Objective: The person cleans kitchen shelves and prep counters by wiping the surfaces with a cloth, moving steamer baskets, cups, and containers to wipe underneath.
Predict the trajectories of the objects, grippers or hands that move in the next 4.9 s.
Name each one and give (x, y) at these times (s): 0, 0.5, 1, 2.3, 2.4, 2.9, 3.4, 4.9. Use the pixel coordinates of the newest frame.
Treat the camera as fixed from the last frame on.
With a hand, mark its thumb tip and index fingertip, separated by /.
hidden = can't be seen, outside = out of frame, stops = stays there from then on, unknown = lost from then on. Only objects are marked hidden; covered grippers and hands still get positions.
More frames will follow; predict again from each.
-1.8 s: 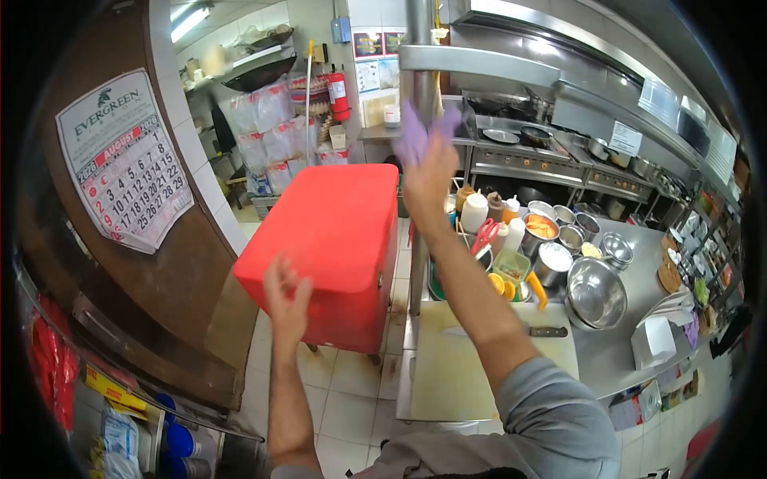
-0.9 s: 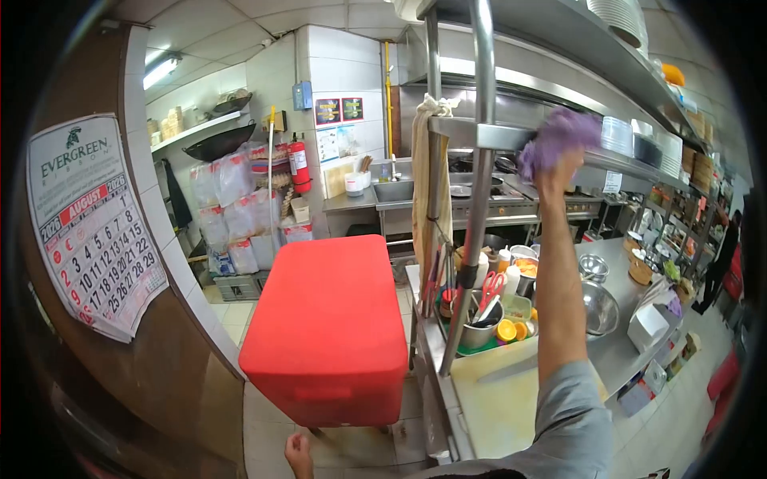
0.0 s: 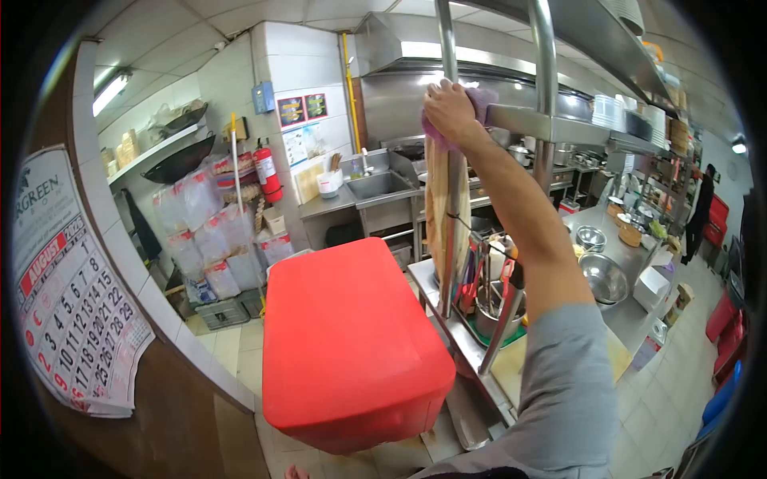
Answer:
purple cloth: (470, 110) (510, 54) (549, 95) (588, 140) (560, 157) (651, 352) (654, 438) (665, 358)
stack of white takeout boxes: (650, 285) (650, 285) (650, 285) (650, 285) (650, 285) (650, 285) (650, 285) (673, 288)
left hand: (293, 468)/(293, 466) (298, 445)/(295, 444) (318, 448)/(317, 446) (393, 439)/(392, 435) (399, 448)/(399, 444) outside (643, 379)/(644, 366) (678, 326)/(677, 315)
right hand: (434, 109)/(432, 100) (534, 50)/(542, 33) (545, 47)/(523, 33) (575, 132)/(587, 118) (571, 147)/(580, 127) (657, 341)/(661, 321) (662, 425)/(658, 424) (669, 346)/(663, 344)

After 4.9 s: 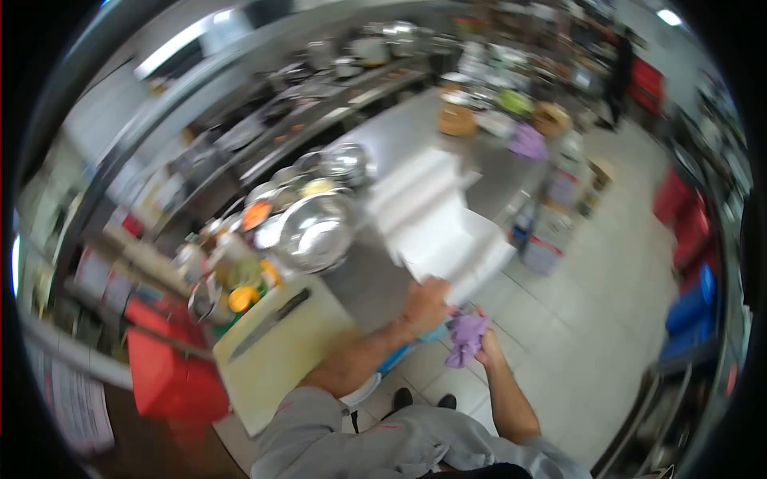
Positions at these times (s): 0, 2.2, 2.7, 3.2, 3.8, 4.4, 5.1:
purple cloth: (465, 338) hidden hidden (36, 234) (197, 391) (154, 446) (115, 392)
stack of white takeout boxes: (439, 231) hidden hidden (42, 229) hidden hidden hidden

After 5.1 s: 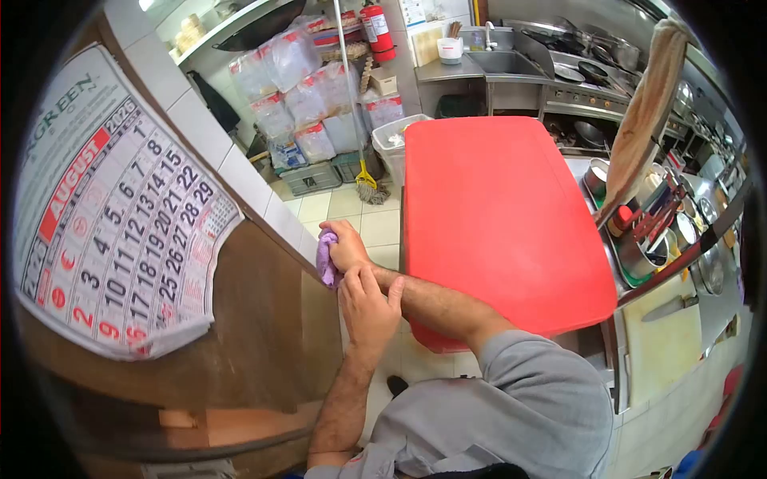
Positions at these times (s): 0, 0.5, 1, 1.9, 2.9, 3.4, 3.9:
purple cloth: (327, 257) (323, 188) (366, 130) (465, 320) outside outside hidden
left hand: (396, 281)/(369, 266) (348, 199)/(338, 189) (384, 134)/(381, 127) (335, 356)/(346, 351) outside unknown
right hand: (333, 242)/(321, 225) (330, 181)/(327, 168) (374, 125)/(372, 115) (471, 339)/(497, 338) outside outside unknown

